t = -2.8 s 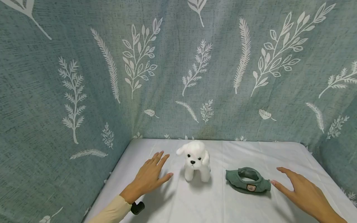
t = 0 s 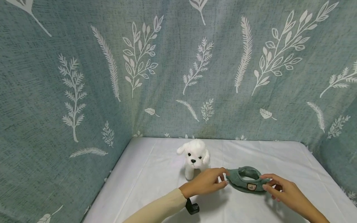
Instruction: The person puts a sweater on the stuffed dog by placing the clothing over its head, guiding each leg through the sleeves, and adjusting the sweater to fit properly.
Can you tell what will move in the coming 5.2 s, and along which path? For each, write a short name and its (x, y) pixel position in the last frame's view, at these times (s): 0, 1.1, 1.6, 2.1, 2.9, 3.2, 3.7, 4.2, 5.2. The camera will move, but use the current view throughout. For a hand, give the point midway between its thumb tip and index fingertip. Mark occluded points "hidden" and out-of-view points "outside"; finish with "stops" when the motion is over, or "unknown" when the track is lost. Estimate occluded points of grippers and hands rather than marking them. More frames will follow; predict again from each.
green toy sweater: (248, 181) (248, 181) (250, 181) (251, 181) (251, 181) (251, 181) (251, 179) (251, 176) (250, 164)
left hand: (224, 178) (238, 178) (239, 181) (241, 181) (241, 180) (241, 179) (241, 175) (240, 173) (239, 161)
right hand: (255, 180) (254, 180) (251, 180) (251, 184) (251, 183) (252, 182) (251, 179) (251, 175) (251, 162)

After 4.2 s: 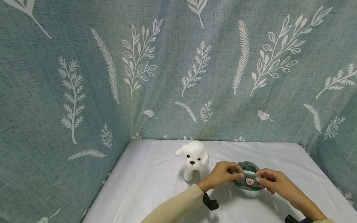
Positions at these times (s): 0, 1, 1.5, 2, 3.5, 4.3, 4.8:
green toy sweater: (249, 177) (248, 165) (244, 160) (240, 154) (219, 143) (205, 143) (199, 145)
left hand: (239, 174) (238, 162) (234, 156) (231, 151) (209, 138) (196, 138) (191, 141)
right hand: (249, 176) (250, 163) (247, 157) (243, 153) (220, 143) (206, 142) (201, 144)

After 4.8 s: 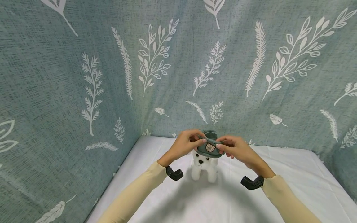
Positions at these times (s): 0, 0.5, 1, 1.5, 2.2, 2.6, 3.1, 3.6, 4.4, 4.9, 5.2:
green toy sweater: (210, 145) (207, 147) (204, 149) (204, 153) (204, 155) (204, 159) (206, 161) stops
white stuffed dog: (204, 164) (204, 164) (204, 164) (204, 164) (204, 164) (204, 164) (212, 161) stops
left hand: (202, 140) (198, 141) (195, 143) (194, 146) (195, 148) (195, 150) stops
right hand: (211, 144) (208, 145) (206, 145) (203, 150) (201, 146) (202, 149) (207, 150) (209, 151) stops

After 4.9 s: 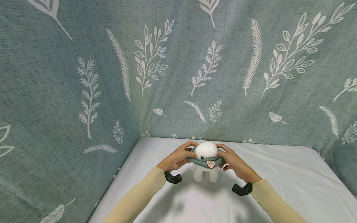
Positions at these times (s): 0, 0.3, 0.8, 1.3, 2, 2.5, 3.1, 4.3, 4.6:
green toy sweater: (206, 162) (206, 162) (207, 165) (207, 165) (207, 163) (207, 167) (207, 168) (208, 169) (208, 171)
right hand: (210, 149) (209, 150) (209, 152) (211, 154) (209, 157) stops

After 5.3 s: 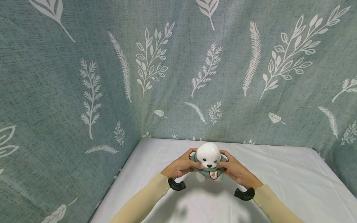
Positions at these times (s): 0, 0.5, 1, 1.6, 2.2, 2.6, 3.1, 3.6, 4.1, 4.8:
white stuffed dog: (209, 162) (208, 161) (208, 161) (208, 161) (207, 162) (207, 161) (207, 161) (208, 160) (209, 162) (210, 174)

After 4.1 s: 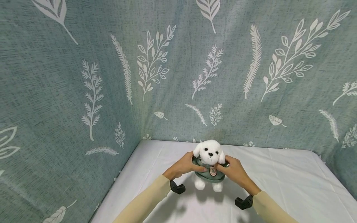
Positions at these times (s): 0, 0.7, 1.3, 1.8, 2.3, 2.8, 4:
green toy sweater: (210, 172) (213, 170) (212, 171) (213, 171) (213, 171) (219, 172) (222, 173)
white stuffed dog: (209, 164) (211, 176) (210, 183) (210, 185) (210, 185) (209, 188) (211, 191)
left hand: (202, 161) (203, 165) (204, 170) (203, 171) (199, 171) (209, 171) (217, 182)
right hand: (211, 163) (213, 166) (213, 171) (212, 171) (217, 169) (221, 174) (224, 175)

